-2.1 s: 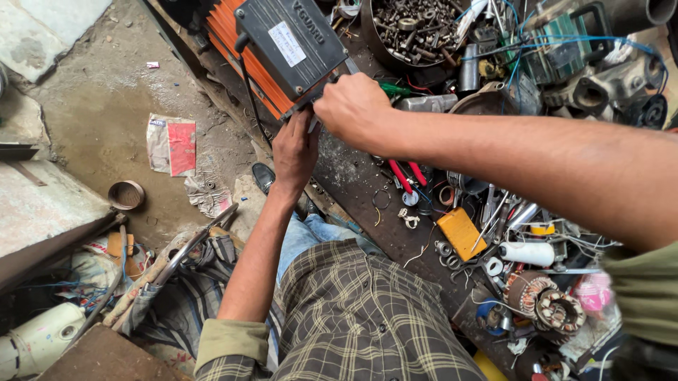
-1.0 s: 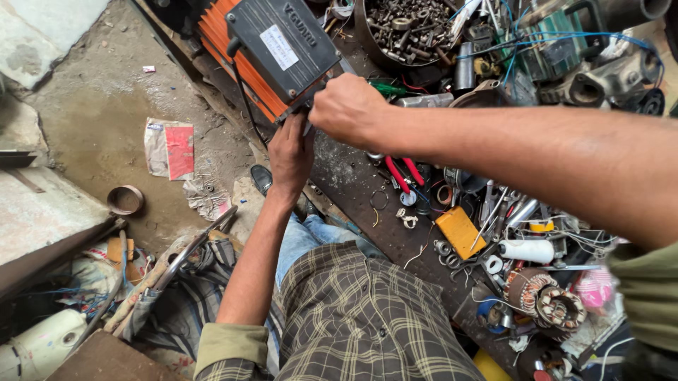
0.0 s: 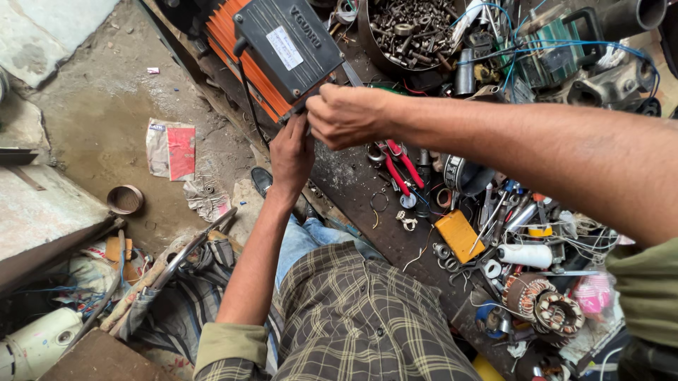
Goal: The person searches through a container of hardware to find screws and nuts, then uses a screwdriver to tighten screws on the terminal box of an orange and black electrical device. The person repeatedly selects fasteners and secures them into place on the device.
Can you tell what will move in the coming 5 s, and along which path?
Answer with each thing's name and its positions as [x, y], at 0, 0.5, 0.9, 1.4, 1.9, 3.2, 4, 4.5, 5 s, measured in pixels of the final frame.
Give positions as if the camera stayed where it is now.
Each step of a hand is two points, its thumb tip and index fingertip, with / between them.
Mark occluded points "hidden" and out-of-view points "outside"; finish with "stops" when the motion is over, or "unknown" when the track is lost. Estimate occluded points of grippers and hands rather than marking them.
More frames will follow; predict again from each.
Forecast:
orange and black pump motor: [265, 40] [272, 44] [283, 54] [283, 54] [283, 54] [279, 49] [282, 56] [271, 39] [258, 24]
black fan cover with label: [466, 173] [466, 173] [466, 173] [386, 224] [336, 165] [326, 118] [331, 125] stops
yellow-handled screwdriver: [343, 127] [357, 128] [476, 217] [427, 233] [387, 148] [365, 113] hidden hidden hidden
left hand: [309, 127]/[310, 109] [322, 136]/[320, 115] [323, 174]/[319, 159] [340, 231]/[338, 188] [320, 195]/[305, 159] [316, 154]/[288, 123] [315, 154]/[291, 125] [316, 153]/[287, 120] [324, 152]/[287, 116]
right hand: [330, 121]/[341, 112] [351, 138]/[366, 130] [457, 209]/[479, 199] [417, 250]/[401, 223] [365, 165]/[363, 150] [339, 131]/[354, 85] [336, 133]/[339, 91] [340, 139]/[337, 126] [341, 127]/[334, 124]

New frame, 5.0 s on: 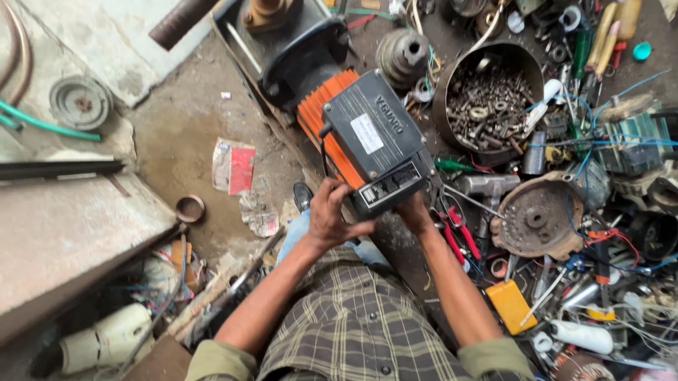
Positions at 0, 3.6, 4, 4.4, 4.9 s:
orange and black pump motor: [337, 101] outside [289, 14] [317, 80] [318, 99]
black fan cover with label: [389, 188] outside [342, 94] [361, 173] [350, 189]
yellow-handled screwdriver: hidden [330, 43] [398, 130] [398, 180] [389, 200]
left hand: [376, 218]/[350, 185] outside [345, 126]/[269, 51] [360, 195]/[318, 146] [344, 213]/[319, 169]
right hand: [391, 184]/[385, 180] [287, 25]/[319, 21] [374, 133]/[378, 104] [378, 181]/[380, 164] [371, 196]/[384, 179]

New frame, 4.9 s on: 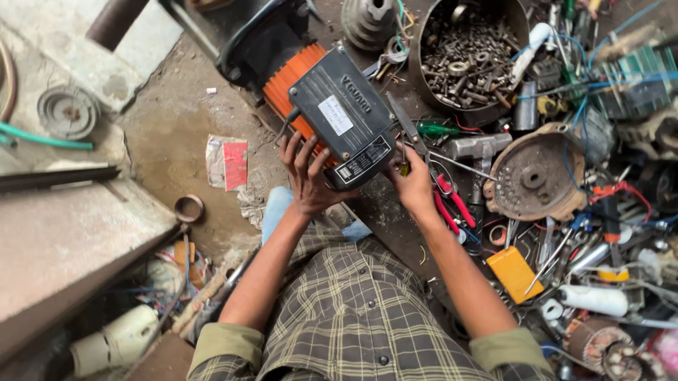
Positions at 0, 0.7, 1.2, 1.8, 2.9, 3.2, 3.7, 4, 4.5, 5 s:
orange and black pump motor: [307, 83] [276, 32] [318, 68] [323, 73] [317, 68] [318, 63] [319, 63] [320, 64] [317, 65] [317, 43]
black fan cover with label: [362, 164] [350, 149] [355, 147] [369, 159] [363, 148] [365, 147] [367, 149] [367, 147] [367, 149] [374, 133]
yellow-handled screwdriver: [404, 165] [346, 184] [337, 197] [324, 190] [327, 167] [321, 175] [325, 170] [336, 161] [334, 165] [331, 156]
left hand: [362, 189]/[326, 153] [306, 161]/[326, 150] [359, 161]/[364, 152] [372, 167]/[372, 175] [363, 151]/[368, 164] [364, 152]/[368, 163] [365, 153]/[369, 165] [367, 153]/[370, 162] [367, 156]/[371, 165] [378, 139]/[381, 144]
right hand: [385, 166]/[394, 146] [344, 176]/[363, 167] [335, 183]/[350, 184] [314, 181]/[332, 176] [316, 172]/[328, 173] [314, 164]/[328, 175] [324, 166]/[321, 170] [319, 176]/[343, 168] [327, 163]/[333, 166] [331, 149]/[330, 151]

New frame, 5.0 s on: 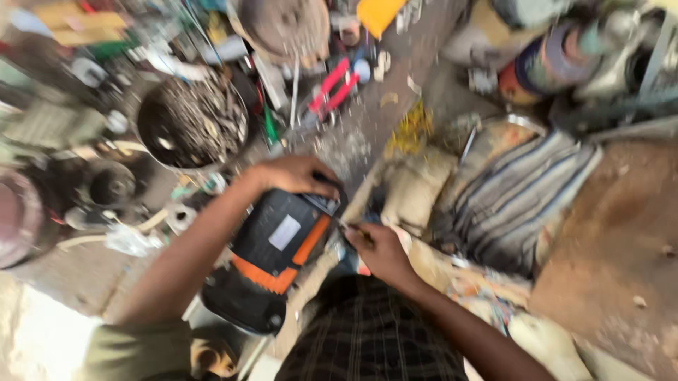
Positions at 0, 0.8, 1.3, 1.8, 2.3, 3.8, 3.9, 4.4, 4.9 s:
orange and black pump motor: [263, 259] [269, 227] [271, 261] [286, 253] [240, 228] [284, 256] [284, 257] [290, 259] [282, 256]
black fan cover with label: [326, 196] [325, 191] [335, 201] [349, 187] [308, 162] [334, 178] [334, 179] [340, 176] [331, 175]
yellow-handled screwdriver: [352, 230] [345, 219] [363, 237] [413, 161] [380, 145] hidden hidden [218, 96] [222, 101]
left hand: [333, 194]/[334, 185] [334, 174]/[331, 171] [344, 179]/[344, 176] [342, 177]/[318, 188] [331, 167]/[279, 165] [362, 174]/[331, 196] [360, 174]/[331, 194] [363, 189]/[349, 170] [355, 183]/[338, 169]
right hand: [347, 232]/[347, 229] [350, 225]/[349, 216] [364, 245]/[361, 239] [399, 170]/[395, 165] [382, 154]/[371, 154] [248, 114]/[244, 125] [227, 101]/[222, 107] [221, 90]/[217, 92] [225, 100]/[221, 97]

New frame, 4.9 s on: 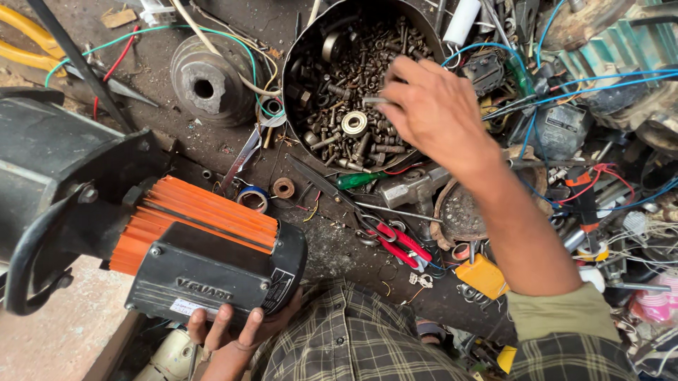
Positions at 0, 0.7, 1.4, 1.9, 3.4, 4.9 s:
yellow-handled screwdriver: [379, 101] [377, 52] [437, 76] [361, 74] [389, 115] [368, 82]
left hand: [280, 305]/[293, 293] [274, 312]/[293, 299] [283, 308]/[295, 303] [277, 315]/[293, 304] [284, 309]/[298, 306] [273, 322]/[294, 302]
right hand: [381, 106]/[387, 98] [394, 53]/[386, 49] [401, 65]/[397, 57] [374, 67]/[363, 53] [414, 108]/[396, 102] [384, 85]/[387, 84]

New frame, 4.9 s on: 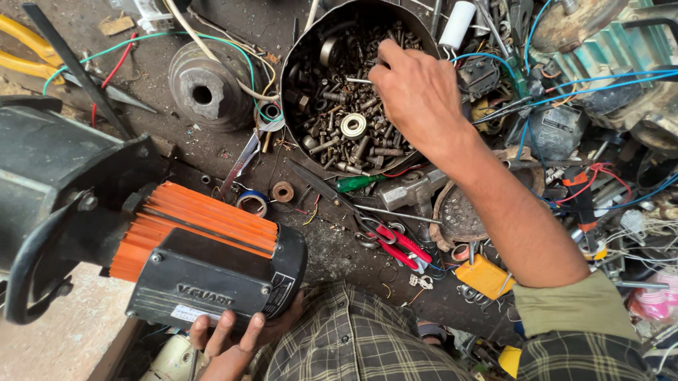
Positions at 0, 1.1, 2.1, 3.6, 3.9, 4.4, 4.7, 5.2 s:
orange and black pump motor: [148, 235] [163, 236] [157, 236] [163, 234] [162, 234] [159, 238] [158, 237] [153, 264]
black fan cover with label: [287, 273] [296, 269] [300, 272] [301, 271] [302, 270] [302, 273] [301, 274] [277, 287]
yellow-handled screwdriver: [364, 80] [346, 228] [290, 246] [290, 238] [319, 230] [288, 250] [288, 251] hidden
small metal screw: hidden [309, 237] hidden hidden [288, 248] hidden hidden hidden
left hand: [271, 323]/[293, 302] [307, 293]/[275, 306] [291, 298]/[279, 287] [293, 296]/[278, 284] [292, 295]/[278, 285] [284, 295]/[281, 291] [285, 298]/[281, 292] [282, 281]/[252, 269]
right hand: [381, 83]/[383, 82] [320, 237]/[314, 227] [302, 254]/[302, 239] [289, 247]/[305, 239] [293, 241]/[299, 231] [296, 250]/[295, 238] [301, 249]/[295, 240] [281, 279]/[288, 268]

